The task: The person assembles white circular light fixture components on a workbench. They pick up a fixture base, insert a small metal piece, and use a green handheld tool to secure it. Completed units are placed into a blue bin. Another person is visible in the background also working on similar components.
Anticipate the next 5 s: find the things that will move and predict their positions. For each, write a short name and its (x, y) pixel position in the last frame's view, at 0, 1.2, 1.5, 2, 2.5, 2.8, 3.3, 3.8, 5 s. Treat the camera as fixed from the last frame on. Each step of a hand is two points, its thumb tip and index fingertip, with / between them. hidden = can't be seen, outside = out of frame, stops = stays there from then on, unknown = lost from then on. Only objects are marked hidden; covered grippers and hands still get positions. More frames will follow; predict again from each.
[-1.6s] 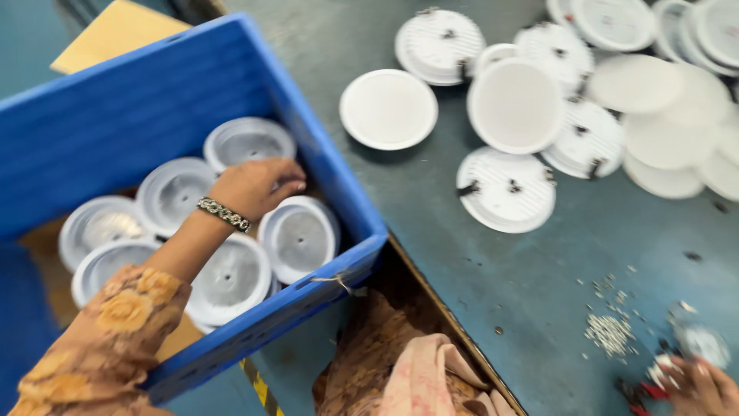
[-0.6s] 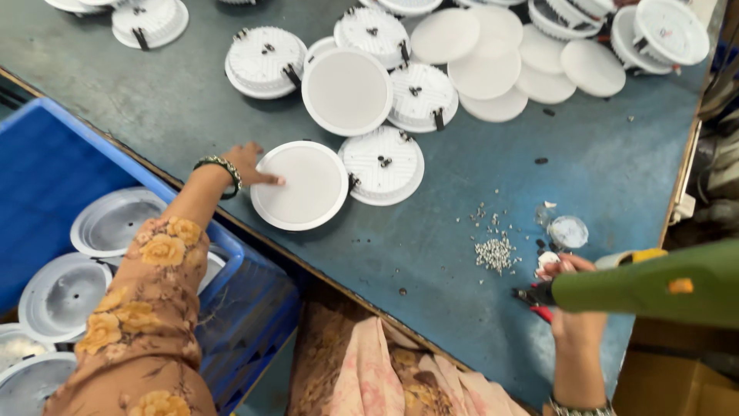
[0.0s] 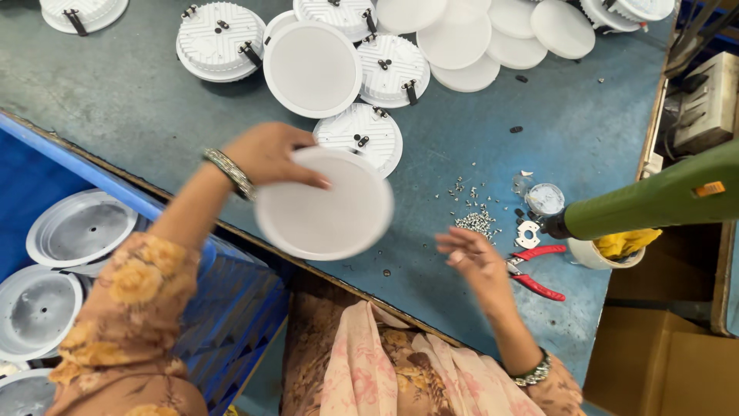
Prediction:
white round light fixture housing: (323, 203) (430, 248) (449, 255) (458, 265) (459, 264) (459, 261) (458, 258) (446, 266) (438, 217)
white diffuser disc: (323, 206) hidden hidden hidden hidden hidden hidden hidden (440, 229)
green electric screwdriver: (649, 199) (649, 199) (659, 272) (629, 295) (624, 295) (614, 297) (639, 242) stops
left hand: (324, 190)/(318, 164) (436, 222)/(427, 231) (465, 234)/(438, 237) (483, 244)/(455, 248) (484, 243)/(453, 248) (481, 241)/(452, 246) (475, 241)/(448, 240) (473, 250)/(446, 247) (453, 221)/(442, 191)
right hand: (453, 255)/(454, 230) (492, 259)/(502, 228) (640, 320)/(692, 250) (691, 339)/(685, 280) (666, 312)/(679, 271) (643, 307)/(665, 275) (567, 292)/(584, 292) (473, 268)/(457, 263) (493, 243)/(490, 225)

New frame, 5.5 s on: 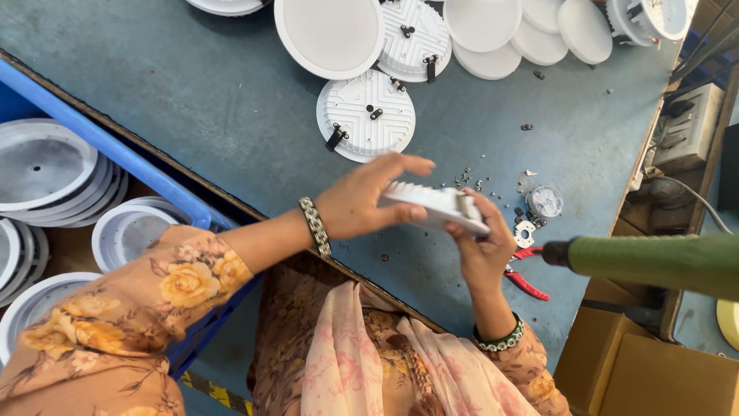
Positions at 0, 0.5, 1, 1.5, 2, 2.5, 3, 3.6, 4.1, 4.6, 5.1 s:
white round light fixture housing: (430, 206) (429, 229) (442, 250) (451, 250) (452, 258) (450, 248) (442, 251) (442, 252) (444, 223) (439, 205) (435, 187)
white diffuser disc: (425, 216) hidden hidden hidden hidden hidden hidden hidden hidden hidden (437, 197)
green electric screwdriver: (647, 261) (647, 261) (637, 265) (615, 306) (610, 305) (649, 329) stops
left hand: (421, 217)/(427, 167) (437, 224)/(421, 203) (463, 241)/(431, 223) (480, 237)/(441, 222) (482, 245)/(445, 230) (478, 234)/(440, 220) (474, 232)/(441, 219) (471, 234)/(439, 218) (467, 236)/(442, 202) (452, 230)/(444, 188) (434, 204)/(423, 170)
right hand: (446, 223)/(470, 196) (419, 237)/(439, 213) (640, 266)/(671, 237) (594, 326)/(614, 297) (577, 300)/(608, 284) (589, 289)/(622, 304) (458, 246)/(450, 242) (459, 243)/(447, 240) (482, 215)/(483, 208) (478, 221)/(483, 212) (471, 219)/(480, 204)

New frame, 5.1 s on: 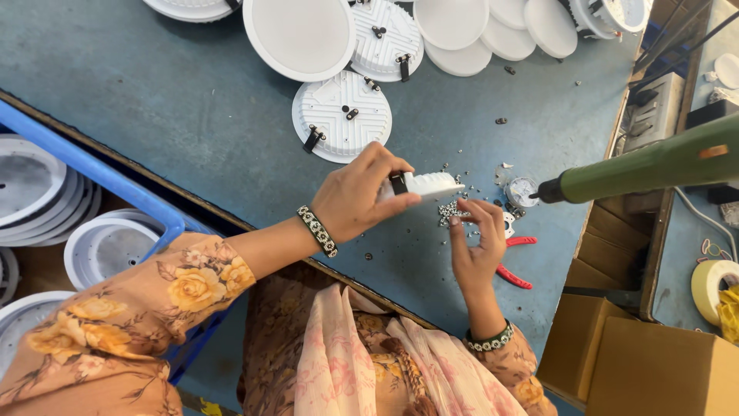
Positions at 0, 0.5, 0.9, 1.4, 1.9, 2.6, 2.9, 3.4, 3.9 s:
white round light fixture housing: (416, 187) (412, 197) (405, 193) (413, 192) (409, 177) (406, 175) (406, 170) stops
white diffuser disc: (418, 196) (415, 205) (408, 200) hidden hidden hidden (414, 179) (420, 178) (424, 176)
left hand: (415, 204)/(403, 171) (414, 196)/(400, 171) (413, 182)/(399, 164) (425, 203)/(405, 174) (422, 187)/(402, 160) (419, 180)/(398, 156) (417, 172)/(397, 152) stops
right hand: (453, 216)/(461, 201) (446, 199)/(461, 191) (422, 222)/(442, 202) (430, 213)/(458, 195) (416, 218)/(451, 187) (421, 193)/(448, 176) (408, 214)/(444, 181) (422, 197)/(448, 172) (397, 204)/(414, 190)

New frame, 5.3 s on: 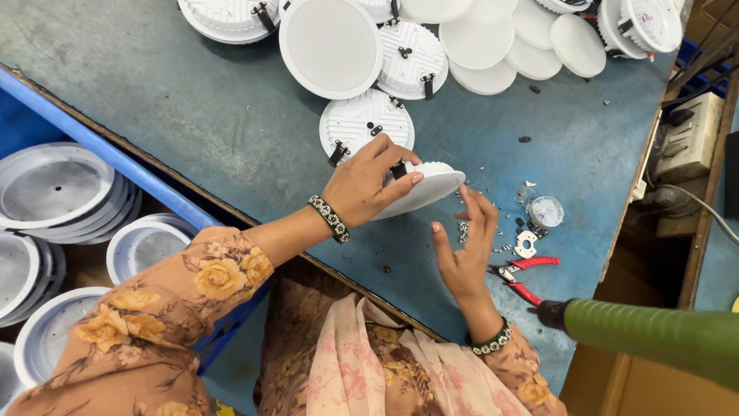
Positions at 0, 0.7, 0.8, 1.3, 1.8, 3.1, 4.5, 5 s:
white round light fixture housing: (412, 188) (427, 191) (428, 191) (419, 188) (418, 188) (405, 166) outside (24, 180)
white diffuser disc: (415, 195) (435, 199) (437, 200) (419, 194) (417, 194) (408, 212) (410, 227) (413, 236)
left hand: (419, 179)/(414, 161) (432, 200)/(425, 177) (433, 201)/(427, 179) (424, 181)/(417, 162) (424, 180)/(417, 166) (399, 148)/(393, 146) outside outside
right hand: (437, 223)/(463, 191) (440, 212)/(466, 195) (440, 213)/(466, 197) (447, 214)/(457, 190) (451, 202)/(453, 185) (449, 228)/(462, 213) (457, 231)/(462, 220) (457, 262)/(464, 252)

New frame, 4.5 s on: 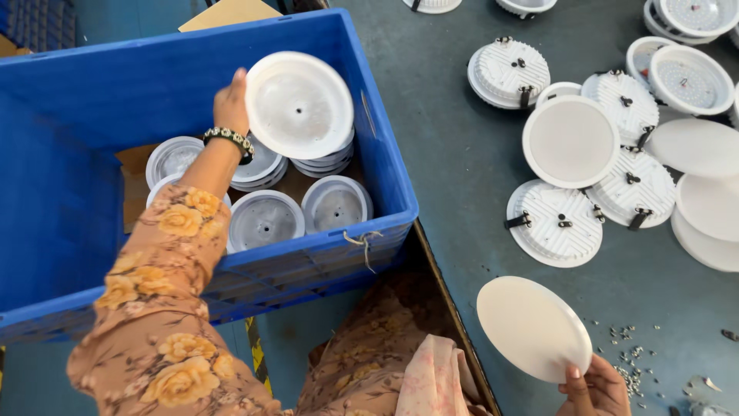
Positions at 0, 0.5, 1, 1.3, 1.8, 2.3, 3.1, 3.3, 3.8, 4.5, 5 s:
white round light fixture housing: (299, 105) (320, 120) (327, 125) stops
white diffuser disc: (533, 329) (543, 339) (648, 275) (734, 224) (685, 273) stops
white round light fixture with diffuser: (570, 141) (570, 141) (570, 141) (570, 141) (569, 144) (566, 176) (621, 370) (626, 362) (605, 351) (611, 373) (603, 369)
left hand: (246, 61)/(265, 82) (294, 112)/(291, 114) unknown
right hand: (572, 371)/(583, 366) (563, 398)/(577, 394) (606, 319)/(610, 319) (675, 235)/(724, 227) (577, 155)/(593, 169) (594, 180)/(599, 188) (553, 359)/(585, 346) (559, 355)/(585, 342) (545, 365)/(591, 357) outside outside

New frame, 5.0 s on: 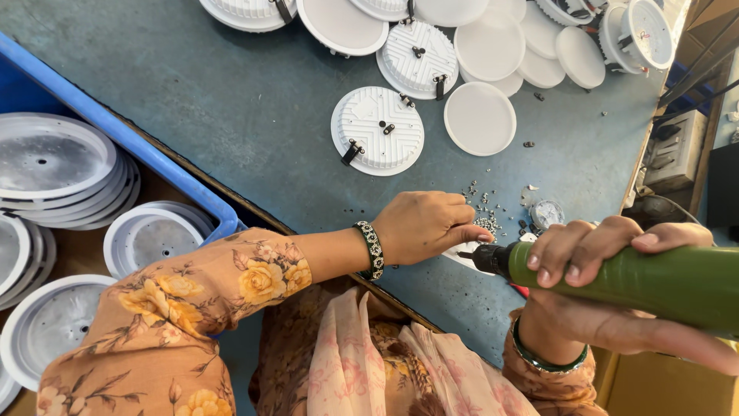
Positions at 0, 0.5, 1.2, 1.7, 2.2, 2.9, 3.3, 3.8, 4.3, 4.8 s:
white round light fixture with diffuser: (462, 254) (464, 250) (469, 250) (479, 243) (479, 241) (471, 213) (469, 175) (460, 206) (458, 221) (466, 253)
green electric screwdriver: (618, 277) (615, 286) (647, 250) (663, 251) (663, 251) (663, 251) (663, 251) (663, 251) (663, 251) (669, 306)
left hand: (487, 239)/(457, 232) (497, 233)/(464, 229) (495, 232)/(459, 229) (484, 232)/(454, 228) (474, 229)/(448, 221) (465, 234)/(458, 194) (447, 164)/(433, 148) (457, 183)/(466, 146) (462, 217)/(446, 197) (481, 241)/(447, 230)
right hand: outside/(635, 249) outside/(639, 252) (675, 326)/(677, 260) (463, 244)/(456, 242) (481, 256)/(483, 259) (496, 248)/(500, 241) (457, 248)/(460, 229) (472, 228)/(490, 207) (453, 234)/(466, 213) (600, 284)/(697, 261)

